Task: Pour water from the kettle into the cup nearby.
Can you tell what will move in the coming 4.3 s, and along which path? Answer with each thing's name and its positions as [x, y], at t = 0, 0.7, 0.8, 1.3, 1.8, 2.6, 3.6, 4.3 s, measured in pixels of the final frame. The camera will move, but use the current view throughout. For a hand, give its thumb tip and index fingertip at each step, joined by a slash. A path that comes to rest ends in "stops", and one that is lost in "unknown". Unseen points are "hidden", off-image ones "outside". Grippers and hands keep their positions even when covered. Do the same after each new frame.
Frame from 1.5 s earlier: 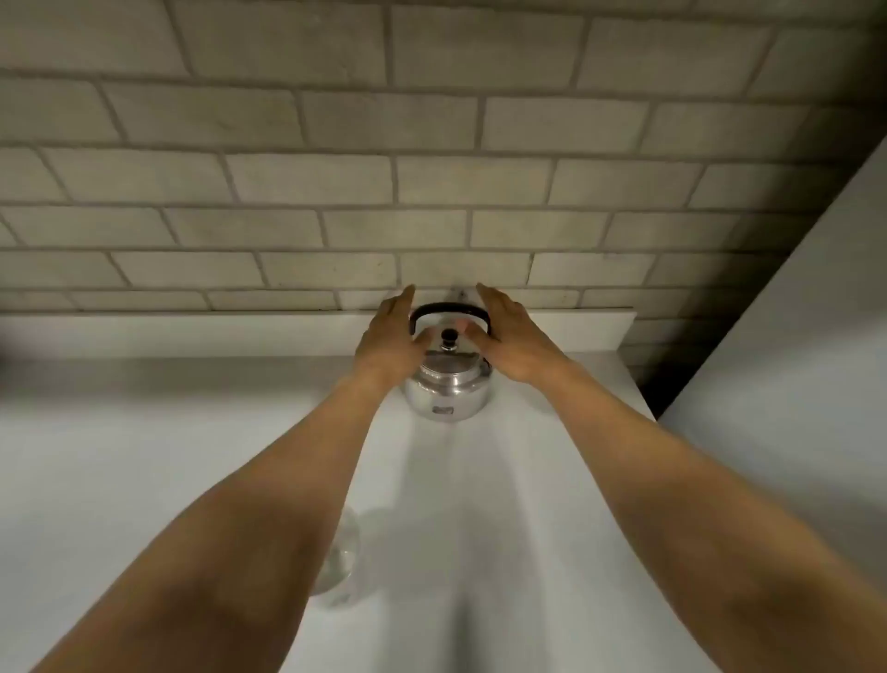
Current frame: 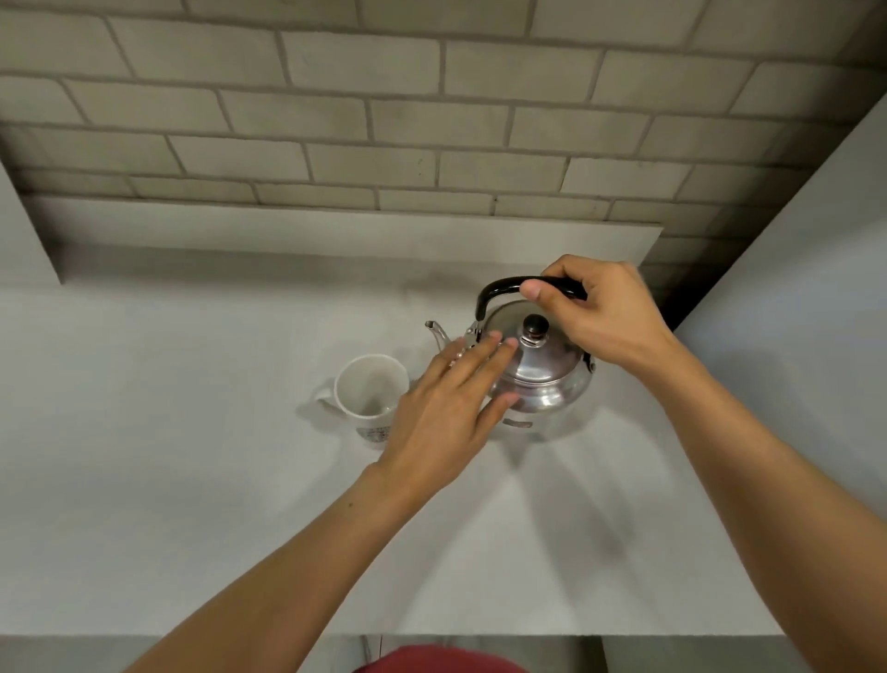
silver kettle with black handle: [529, 362] [520, 387] [517, 387] [523, 385] [535, 369] [539, 362] [531, 351] [527, 352]
left hand: [511, 392]/[506, 338] [498, 412]/[486, 359] [494, 411]/[480, 359] [492, 410]/[473, 357] [499, 393]/[476, 342] [494, 386]/[469, 335] [488, 377]/[458, 328] [485, 378]/[454, 327]
right hand: [526, 281]/[538, 296] [469, 299]/[470, 293] [456, 299]/[455, 292] [415, 311]/[423, 303] [402, 301]/[411, 297] [379, 309]/[401, 306] [367, 312]/[399, 302] [363, 313]/[392, 299]

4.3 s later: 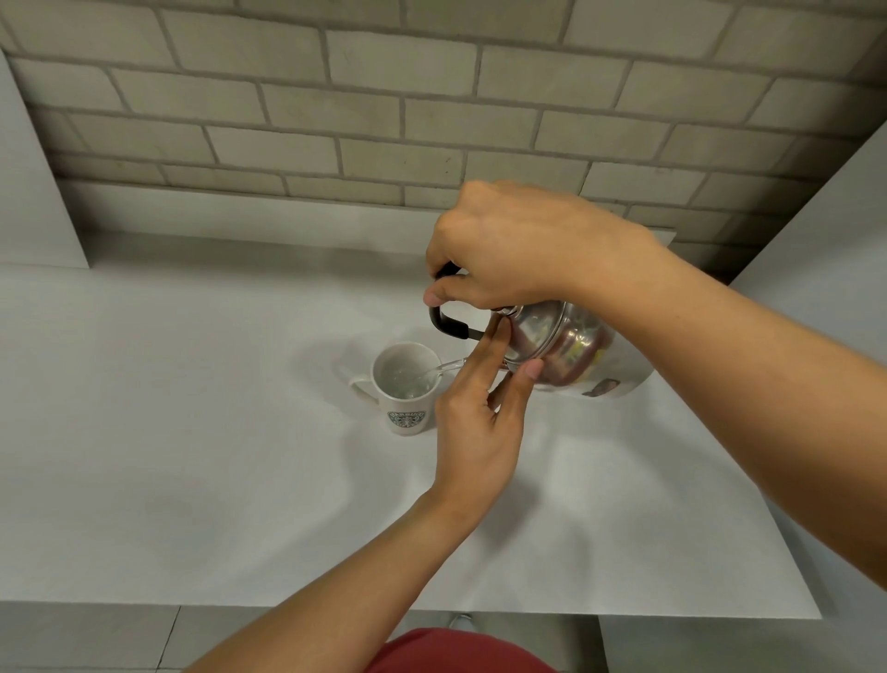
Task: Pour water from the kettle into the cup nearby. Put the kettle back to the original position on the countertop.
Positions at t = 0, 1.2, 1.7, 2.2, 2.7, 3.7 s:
silver kettle with black handle: [568, 337] [558, 349] [562, 363] [564, 366] [534, 280] [495, 263]
left hand: [528, 360]/[497, 312] [521, 368]/[498, 316] [526, 352]/[507, 348] [530, 297]/[535, 278] [506, 223]/[509, 215] [468, 217]/[473, 208]
right hand: [419, 294]/[443, 283] [426, 286]/[440, 280] [544, 260]/[541, 247] [589, 287]/[582, 269] [595, 242]/[585, 241] [540, 234]/[531, 225]

